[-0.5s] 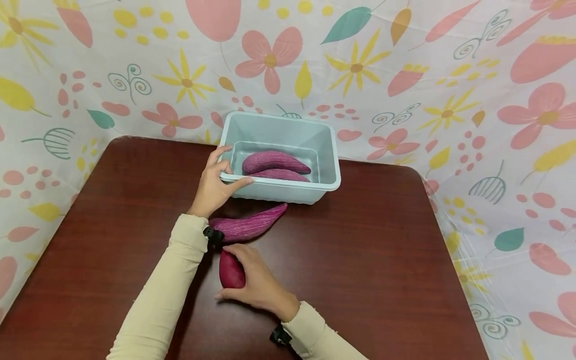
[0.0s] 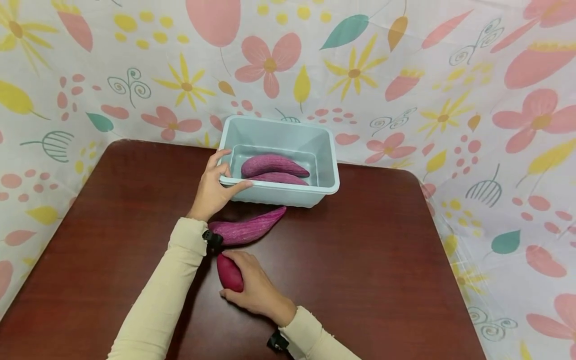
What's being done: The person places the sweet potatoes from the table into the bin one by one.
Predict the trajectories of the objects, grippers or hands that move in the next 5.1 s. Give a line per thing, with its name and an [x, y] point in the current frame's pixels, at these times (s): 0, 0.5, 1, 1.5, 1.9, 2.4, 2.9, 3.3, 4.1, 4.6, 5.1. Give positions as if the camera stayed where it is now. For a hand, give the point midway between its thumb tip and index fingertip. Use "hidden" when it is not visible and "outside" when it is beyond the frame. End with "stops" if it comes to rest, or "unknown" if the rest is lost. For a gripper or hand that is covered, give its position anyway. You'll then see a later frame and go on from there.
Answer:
short dark red sweet potato: [230, 274] [234, 271] [241, 267] [249, 259] [256, 251] [261, 241] [266, 229] [269, 218] [278, 202] [283, 190] [292, 176]
right hand: [232, 272] [238, 269] [243, 264] [250, 256] [258, 248] [263, 238] [267, 226] [271, 215] [279, 198] [285, 186] [294, 172]

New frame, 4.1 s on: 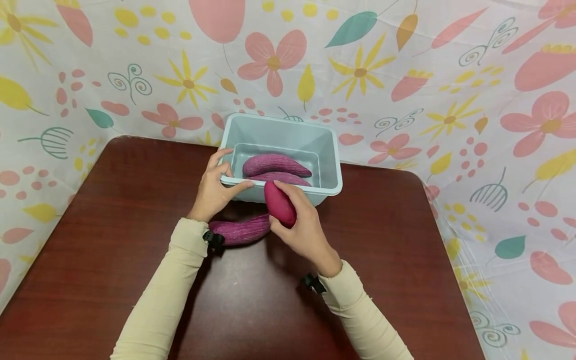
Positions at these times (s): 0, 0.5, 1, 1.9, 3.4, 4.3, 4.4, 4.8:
short dark red sweet potato: [280, 204] [286, 192] [295, 177] [303, 163] [318, 152] [313, 174] stops
right hand: [282, 200] [287, 188] [296, 173] [307, 158] [323, 149] [323, 150] [323, 152] [318, 160]

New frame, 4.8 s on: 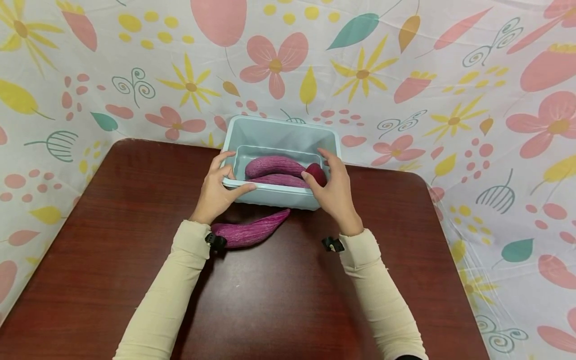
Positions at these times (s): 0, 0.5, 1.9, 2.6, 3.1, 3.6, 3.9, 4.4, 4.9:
right hand: [320, 162] [316, 173] [294, 213] [277, 225] [262, 230] [250, 233] [243, 235] stops

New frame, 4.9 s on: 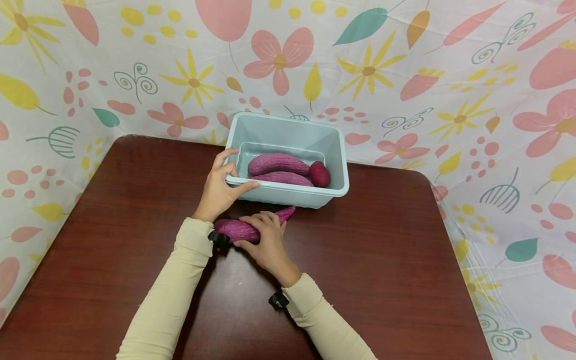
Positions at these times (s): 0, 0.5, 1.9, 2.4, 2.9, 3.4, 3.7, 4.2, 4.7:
long ridged purple sweet potato: [252, 228] [257, 225] [265, 226] [269, 229] [271, 224] [276, 209] [282, 194] [282, 181] [282, 168]
right hand: [247, 230] [253, 226] [262, 230] [265, 232] [266, 228] [270, 213] [275, 198] [275, 184] [276, 169]

